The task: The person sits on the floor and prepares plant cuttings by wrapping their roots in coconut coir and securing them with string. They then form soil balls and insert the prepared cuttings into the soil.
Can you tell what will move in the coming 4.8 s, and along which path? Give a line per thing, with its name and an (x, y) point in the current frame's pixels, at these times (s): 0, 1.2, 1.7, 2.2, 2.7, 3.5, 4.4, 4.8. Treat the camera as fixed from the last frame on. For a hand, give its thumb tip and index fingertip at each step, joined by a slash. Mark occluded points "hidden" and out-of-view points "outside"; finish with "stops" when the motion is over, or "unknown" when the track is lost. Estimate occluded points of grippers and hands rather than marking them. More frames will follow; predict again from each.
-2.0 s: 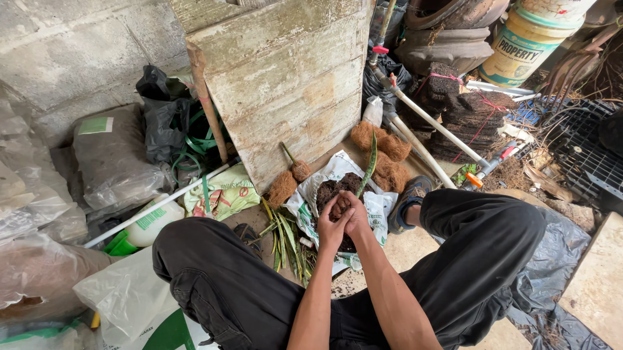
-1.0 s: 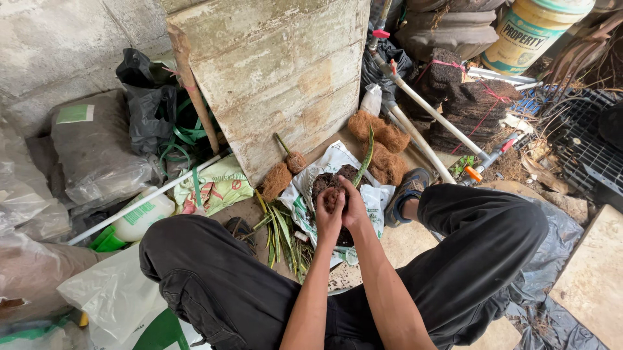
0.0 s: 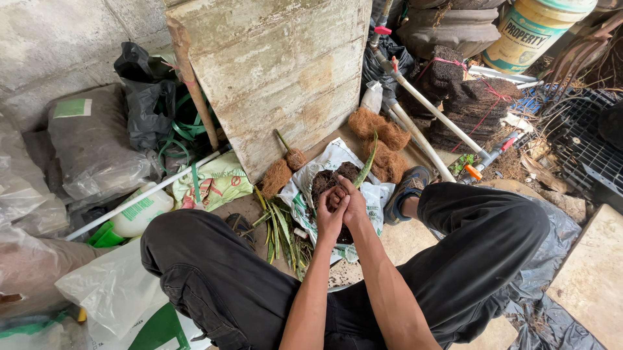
snake plant cutting with soil ball: (343, 197) (338, 189) (331, 191) (329, 193) (335, 192) (340, 197) (331, 188) (339, 192)
left hand: (349, 197)/(337, 187) (310, 196)/(326, 192) (308, 188)/(307, 175) (309, 184)/(301, 173) (334, 189)/(325, 180) (352, 206)/(336, 185) (325, 195)/(320, 183) (339, 199)/(330, 184)
right hand: (342, 176)/(346, 190) (345, 171)/(342, 182) (335, 178)/(330, 183) (325, 186)/(330, 180) (347, 174)/(334, 183) (339, 179)/(346, 191) (336, 180)/(320, 171) (340, 172)/(337, 183)

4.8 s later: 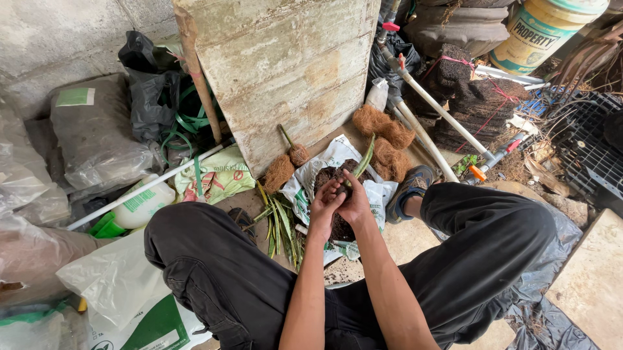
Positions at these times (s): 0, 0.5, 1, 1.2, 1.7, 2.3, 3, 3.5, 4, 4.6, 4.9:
snake plant cutting with soil ball: (344, 190) (349, 194) (334, 184) (334, 187) (349, 192) (330, 187) (336, 188) (335, 190) (336, 191) (343, 194) (333, 193)
left hand: (344, 197)/(335, 181) (354, 199)/(346, 183) (320, 185)/(328, 178) (320, 186)/(328, 178) (353, 199)/(345, 183) (313, 185)/(327, 178) (329, 188)/(332, 180) (325, 185)/(331, 180) (325, 185)/(332, 180) (347, 189)/(341, 183) (323, 185)/(326, 183)
right hand: (346, 170)/(343, 181) (348, 177)/(356, 190) (348, 172)/(325, 166) (340, 180)/(325, 169) (350, 172)/(352, 185) (342, 175)/(323, 173) (347, 173)/(333, 180) (342, 178)/(336, 180) (343, 175)/(334, 181) (343, 176)/(345, 187) (338, 180)/(324, 177)

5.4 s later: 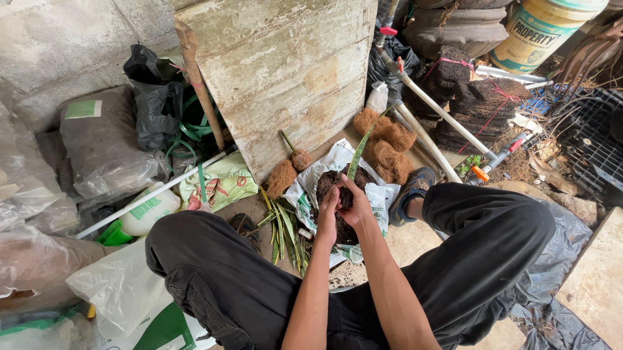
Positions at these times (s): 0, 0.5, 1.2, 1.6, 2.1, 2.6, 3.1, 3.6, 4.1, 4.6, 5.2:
snake plant cutting with soil ball: (344, 195) (340, 196) (346, 193) (339, 192) (342, 193) (341, 206) (343, 210) (346, 203) (342, 195) (344, 185) (352, 185)
left hand: (336, 189)/(343, 183) (333, 190)/(335, 185) (353, 201)/(345, 186) (337, 195)/(334, 183) (324, 197)/(339, 174) (326, 190)/(343, 185) (331, 193)/(347, 188) (333, 190)/(354, 182) (318, 195)/(349, 175) (334, 185)/(337, 165) (362, 200)/(344, 171)
right hand: (345, 177)/(342, 187) (337, 175)/(333, 179) (349, 173)/(351, 186) (341, 179)/(335, 180) (329, 180)/(330, 193) (323, 197)/(331, 210) (324, 202)/(330, 214) (328, 200)/(332, 210) (325, 187)/(330, 195) (344, 168)/(339, 171) (355, 168)/(339, 171)

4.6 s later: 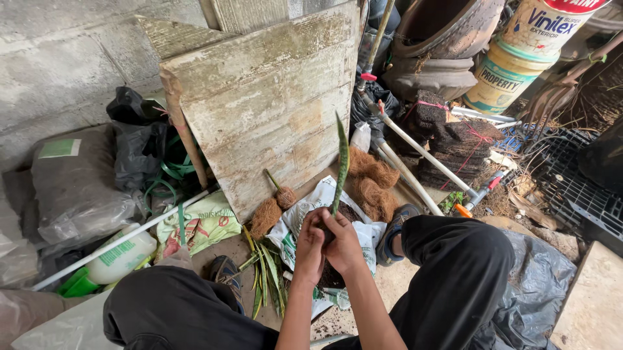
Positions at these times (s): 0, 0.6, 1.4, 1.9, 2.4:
snake plant cutting with soil ball: (328, 230) (335, 229) (334, 227) (341, 229) (326, 229)
left hand: (317, 231)/(321, 209) (346, 246)/(328, 215) (342, 247)/(327, 216) (342, 245)/(332, 213) (313, 231)/(321, 215)
right hand: (328, 213)/(323, 216) (339, 212)/(323, 215) (342, 213)/(323, 208) (347, 208)/(346, 228) (329, 224)/(319, 205)

